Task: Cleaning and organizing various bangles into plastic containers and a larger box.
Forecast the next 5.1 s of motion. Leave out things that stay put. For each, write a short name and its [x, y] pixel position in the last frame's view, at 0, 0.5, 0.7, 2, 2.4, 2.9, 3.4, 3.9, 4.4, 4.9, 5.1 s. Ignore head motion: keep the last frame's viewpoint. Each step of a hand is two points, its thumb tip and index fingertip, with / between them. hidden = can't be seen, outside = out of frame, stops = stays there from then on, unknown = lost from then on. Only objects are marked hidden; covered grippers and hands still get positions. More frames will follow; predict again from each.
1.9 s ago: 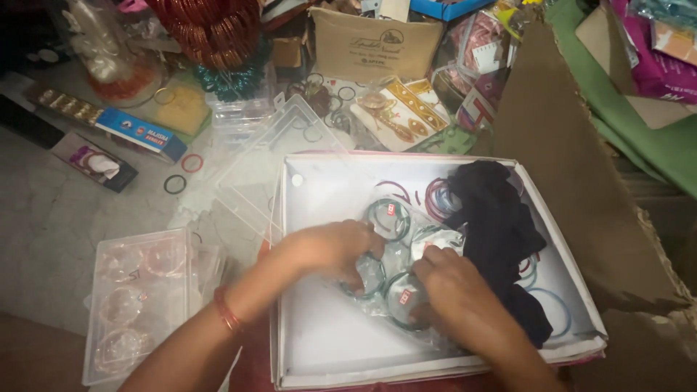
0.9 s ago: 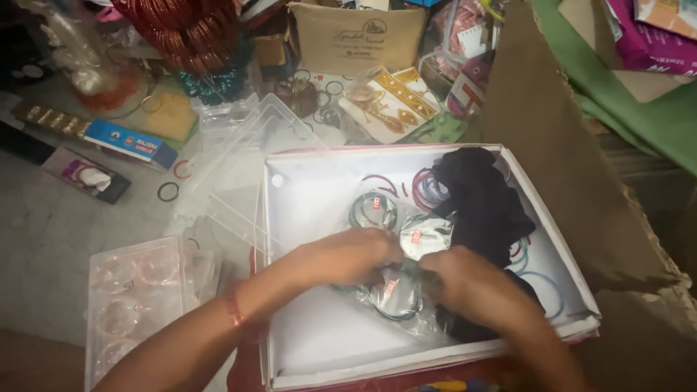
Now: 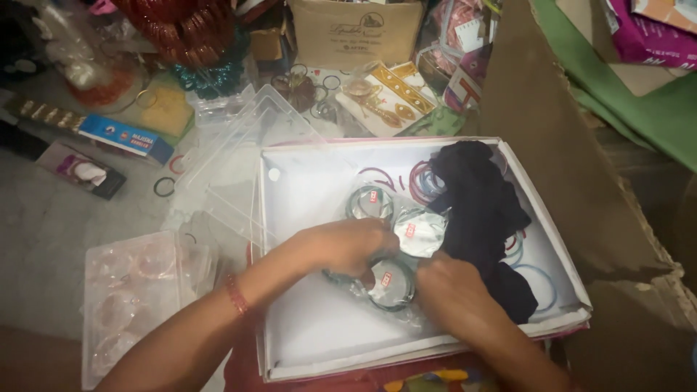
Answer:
dark navy cloth: [479, 212] [479, 212] [479, 212] [478, 241] [446, 211] [463, 207] [478, 228] [483, 227] [476, 222] [486, 233] [490, 234]
green bangle set with red label: [369, 204] [369, 204] [369, 204] [369, 204] [379, 192] [394, 175] [434, 195] [410, 181] [388, 162] [402, 178] [398, 200]
left hand: [366, 286]/[391, 260] [366, 288]/[399, 261] [364, 290]/[396, 261] [331, 196]/[342, 172] [374, 230]/[390, 193] [395, 214]/[396, 156] [422, 231]/[435, 164] [390, 185]/[404, 145] [357, 148]/[390, 152] [396, 213]/[406, 166] [389, 236]/[400, 187]
right hand: [425, 295]/[430, 289] [443, 339]/[429, 317] [433, 319]/[423, 315] [480, 203]/[500, 183] [424, 153]/[419, 140] [487, 155]/[473, 150] [439, 157]/[415, 165] [452, 163]/[447, 156] [454, 155]/[455, 152] [517, 145]/[518, 146] [546, 145]/[546, 147]

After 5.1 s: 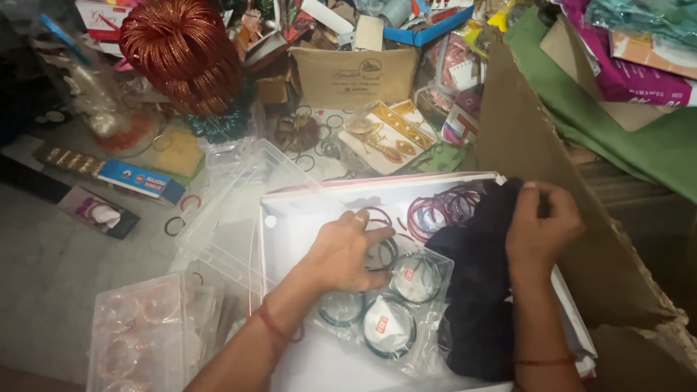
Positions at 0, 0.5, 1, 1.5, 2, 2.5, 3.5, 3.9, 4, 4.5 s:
dark navy cloth: [479, 278] [483, 281] [482, 280] [480, 281] [450, 265] [431, 274] [459, 269] [454, 283] [456, 283] [477, 288]
green bangle set with red label: [379, 253] [377, 254] [362, 253] stops
green bangle set with red label: [415, 278] [415, 278] [415, 278] [425, 285] [400, 250] [396, 236] [390, 210] [407, 235] [402, 232] [410, 259]
left hand: [382, 280]/[390, 231] [382, 277]/[371, 241] [429, 305]/[419, 252] [421, 300]/[425, 253] [412, 261]/[408, 227] [384, 255]/[396, 206] [362, 194]/[390, 188] [396, 231]/[394, 195] [411, 255]/[397, 194] [411, 288]/[413, 219]
right hand: [530, 187]/[531, 188] [524, 186]/[521, 187] [527, 185]/[517, 190] [521, 186]/[512, 191] [420, 239]/[419, 230] [392, 257]/[395, 200] [447, 209]/[450, 210] [421, 222]/[426, 195] [419, 223]/[427, 198] [490, 197]/[495, 201]

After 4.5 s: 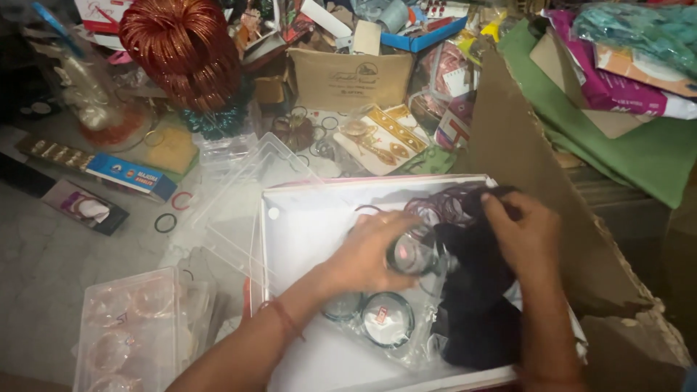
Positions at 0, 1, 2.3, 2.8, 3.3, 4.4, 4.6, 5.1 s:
green bangle set with red label: [369, 245] [369, 245] [369, 245] [369, 245] [369, 245] [388, 231] [387, 230] [410, 194]
green bangle set with red label: [413, 252] [415, 273] [415, 271] [415, 271] [415, 271] [388, 276] [389, 274] [425, 237]
green bangle set with red label: [387, 319] [387, 319] [387, 319] [387, 319] [387, 319] [335, 271] [334, 268] [360, 238]
teal bangle set: [341, 306] [341, 306] [341, 306] [341, 306] [341, 306] [335, 229] [334, 229] [348, 198]
clear plastic bangle tray: [379, 286] [379, 286] [381, 286] [381, 281] [378, 282] [362, 251] [361, 250] [388, 216]
clear plastic box: [258, 210] [258, 210] [258, 210] [258, 210] [258, 210] [363, 257] [363, 258] [393, 227]
left hand: [413, 281]/[415, 214] [389, 287]/[413, 276] [345, 324]/[349, 314] [339, 317]/[344, 309] [246, 218]/[194, 164] [325, 323]/[320, 279] [331, 314]/[317, 274] [348, 262]/[340, 262]
right hand: [488, 195]/[492, 199] [435, 296]/[435, 268] [426, 360]/[423, 344] [427, 342]/[425, 334] [434, 276]/[444, 240] [416, 295]/[418, 246] [418, 325]/[403, 267] [453, 285]/[457, 240]

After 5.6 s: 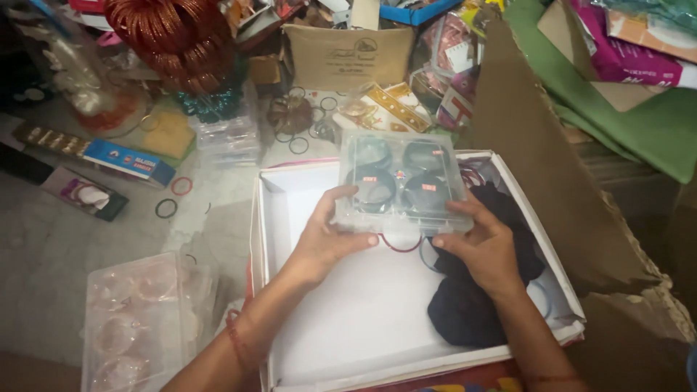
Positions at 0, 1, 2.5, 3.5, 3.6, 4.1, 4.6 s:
dark navy cloth: [477, 283] [477, 283] [436, 247] [452, 222] [441, 227] [463, 220] [451, 204]
green bangle set with red label: [424, 159] [419, 158] [444, 187] [396, 140] hidden hidden hidden
green bangle set with red label: [370, 191] [371, 188] hidden [355, 206] [359, 209] [379, 219] [397, 245]
teal bangle set: [369, 154] [365, 151] [385, 176] [336, 155] [341, 157] [364, 164] [358, 163]
clear plastic bangle tray: [399, 175] [398, 173] [412, 204] [377, 177] [382, 179] [402, 192] [397, 189]
clear plastic box: [400, 182] [400, 180] [411, 204] [373, 186] [381, 183] [395, 202] [404, 232]
left hand: [373, 238]/[357, 192] [377, 238]/[365, 198] [361, 254]/[375, 220] [343, 241]/[353, 181] [345, 240]/[360, 192] [355, 250]/[362, 186] [371, 268]/[379, 201]
right hand: [437, 241]/[445, 206] [447, 232]/[465, 214] [382, 245]/[374, 217] [412, 179]/[431, 142] [383, 208]/[394, 165] [435, 173]/[450, 143] [387, 180]/[391, 152]

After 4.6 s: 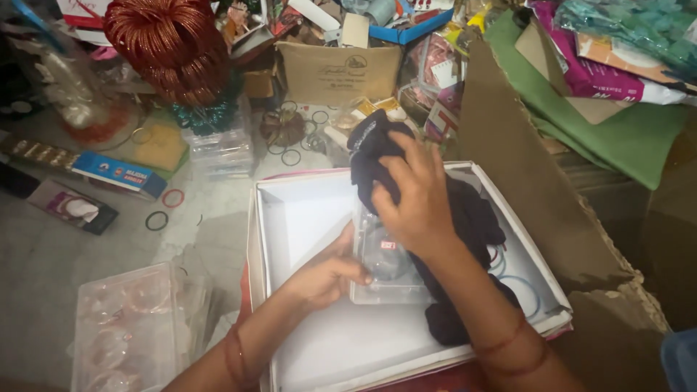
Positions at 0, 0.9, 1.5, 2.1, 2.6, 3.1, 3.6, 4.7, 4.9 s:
dark navy cloth: [436, 212] [460, 251] [462, 260] [470, 271] [406, 273] [443, 261] [468, 261] [460, 290] [474, 282]
green bangle set with red label: hidden [402, 156] [415, 171] [419, 180] hidden hidden hidden [384, 155] [388, 162]
green bangle set with red label: hidden [413, 210] [420, 232] [433, 234] hidden hidden hidden [419, 180] [436, 189]
green bangle set with red label: [386, 253] [357, 225] [360, 237] [376, 262] hidden hidden hidden [371, 225] [395, 234]
teal bangle set: [349, 173] [337, 170] [344, 181] [353, 212] hidden hidden hidden [346, 201] [350, 207]
clear plastic bangle tray: [385, 198] [377, 193] [385, 207] [396, 223] hidden hidden hidden [381, 192] [393, 199]
clear plastic box: [392, 240] [375, 198] [385, 211] [393, 222] [450, 211] [382, 248] [395, 234] [390, 200] [397, 206]
left hand: [361, 275]/[368, 210] [337, 219]/[356, 209] [344, 245]/[363, 222] [365, 265]/[373, 222] [372, 286]/[382, 245] [368, 277]/[385, 233] [359, 248]/[360, 211] [331, 206]/[335, 203] [355, 218]/[351, 201]
right hand: [375, 190]/[378, 164] [457, 235]/[459, 211] [459, 192]/[469, 172] [472, 220]/[486, 197] [311, 301]/[314, 274] [433, 216]/[444, 198] [467, 201]/[470, 192] [486, 208]/[471, 208] [488, 210]/[469, 211]

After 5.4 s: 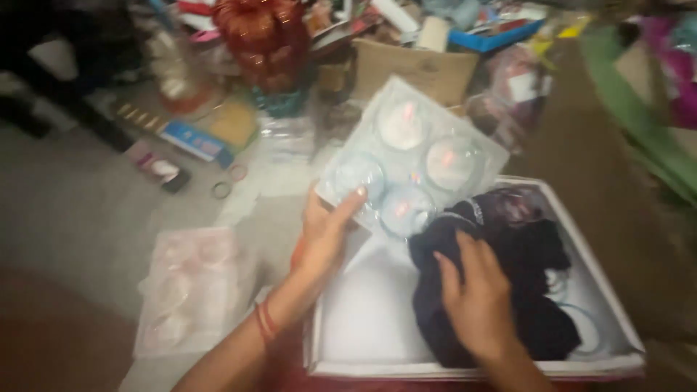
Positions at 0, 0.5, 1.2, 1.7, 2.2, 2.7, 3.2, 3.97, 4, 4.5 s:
dark navy cloth: [490, 283] [455, 289] [392, 324] [412, 305] [472, 256] [486, 262] [515, 259] [475, 250] [478, 251] [492, 277]
green bangle set with red label: [403, 123] [152, 253] [151, 284] stops
green bangle set with red label: [452, 164] [197, 251] [194, 279] stops
green bangle set with red label: [407, 210] [175, 291] [186, 326] stops
teal bangle set: [357, 180] [126, 292] [143, 332] stops
clear plastic bangle tray: [406, 170] [164, 272] [168, 306] stops
clear plastic box: [412, 166] [165, 279] [169, 304] stops
clear plastic box with white label: hidden outside outside outside [282, 282] [418, 228] [417, 244] [410, 251] [412, 252] [418, 244]
left hand: [356, 191]/[345, 171] [112, 296]/[116, 292] outside outside [217, 257]/[219, 208] [376, 204]/[383, 199] [377, 217]/[384, 207] [362, 200]/[389, 213] [361, 200]/[389, 213] [386, 226]/[387, 210]
right hand: [443, 256]/[467, 231] [413, 266]/[426, 237] [345, 311]/[343, 279] [371, 287]/[373, 254] [466, 203]/[471, 182] [399, 260]/[399, 229] [455, 228]/[473, 209] [393, 235]/[400, 210] [390, 242]/[397, 217] [476, 309]/[454, 299]

